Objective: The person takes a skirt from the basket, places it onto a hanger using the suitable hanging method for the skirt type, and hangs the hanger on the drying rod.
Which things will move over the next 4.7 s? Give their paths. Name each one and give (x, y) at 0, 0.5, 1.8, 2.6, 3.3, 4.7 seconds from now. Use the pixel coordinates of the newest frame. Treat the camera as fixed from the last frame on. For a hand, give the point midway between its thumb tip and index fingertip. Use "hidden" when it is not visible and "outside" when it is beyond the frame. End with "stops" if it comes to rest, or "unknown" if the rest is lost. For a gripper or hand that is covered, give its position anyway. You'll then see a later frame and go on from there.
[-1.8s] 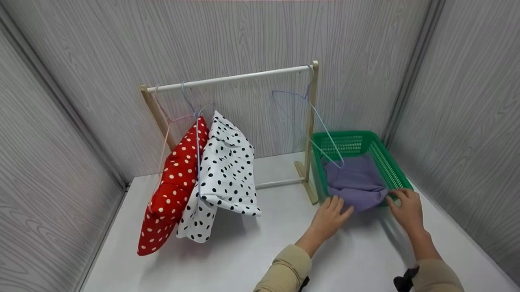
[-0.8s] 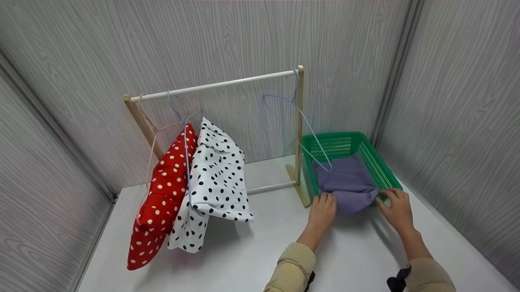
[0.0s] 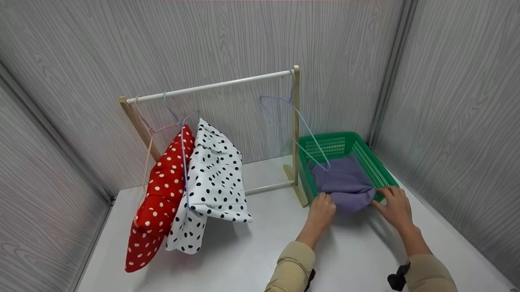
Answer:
purple skirt: (343, 186) (342, 185) (331, 185) (323, 184) (299, 185) (271, 194)
left hand: (326, 198) (322, 195) (310, 193) (283, 182) (247, 166) (212, 151)

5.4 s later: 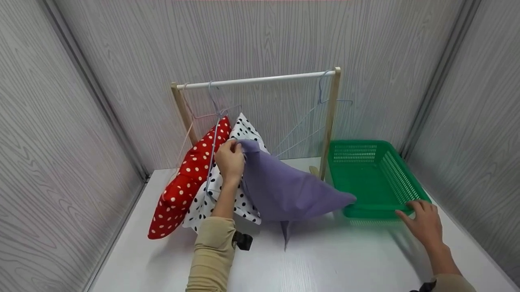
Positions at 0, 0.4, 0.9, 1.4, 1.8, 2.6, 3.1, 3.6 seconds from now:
purple skirt: (286, 191) (283, 190) (280, 190) (276, 194) (284, 203) (289, 207) (293, 212) hidden
left hand: (236, 140) (231, 139) (230, 138) (227, 140) (244, 159) (268, 166) (270, 164) unknown
right hand: (398, 204) (398, 205) (398, 204) (398, 204) (399, 205) (321, 193) (281, 163) unknown

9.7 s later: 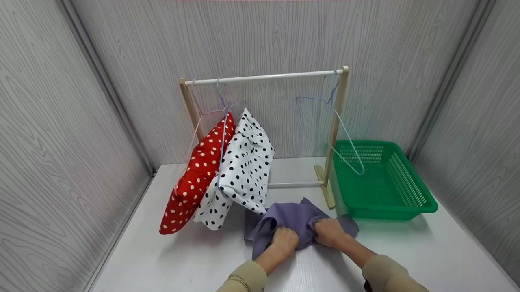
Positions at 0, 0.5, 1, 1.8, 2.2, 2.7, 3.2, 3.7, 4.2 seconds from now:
purple skirt: (297, 223) (301, 217) (304, 214) (303, 217) (305, 213) (301, 214) (299, 215) (291, 203) (284, 204)
left hand: (288, 235) (291, 228) (289, 219) (271, 203) (275, 199) (271, 198) (266, 192) (256, 179) (246, 182)
right hand: (316, 230) (316, 224) (318, 223) (326, 210) (316, 203) (314, 211) (319, 214) (309, 205) (306, 192)

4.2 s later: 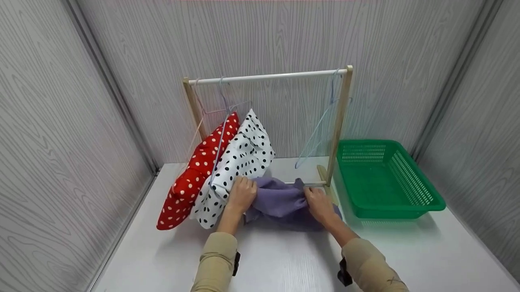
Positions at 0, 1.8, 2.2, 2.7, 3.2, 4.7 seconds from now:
purple skirt: (285, 204) (302, 215) (299, 215) (297, 214) (295, 215) (308, 212)
left hand: (248, 181) (274, 214) (274, 215) (273, 215) (272, 216) (269, 221)
right hand: (307, 192) (320, 223) (313, 194) (306, 185) (300, 186) (332, 163)

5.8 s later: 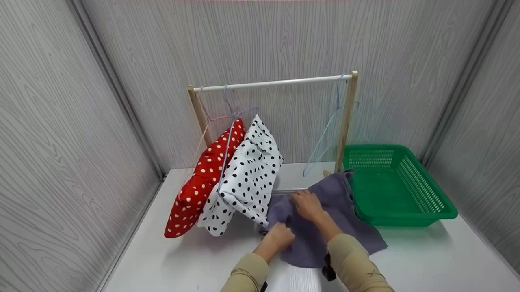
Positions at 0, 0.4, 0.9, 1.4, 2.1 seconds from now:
right hand: (289, 194) (289, 211) (288, 211) (294, 217) (286, 193)

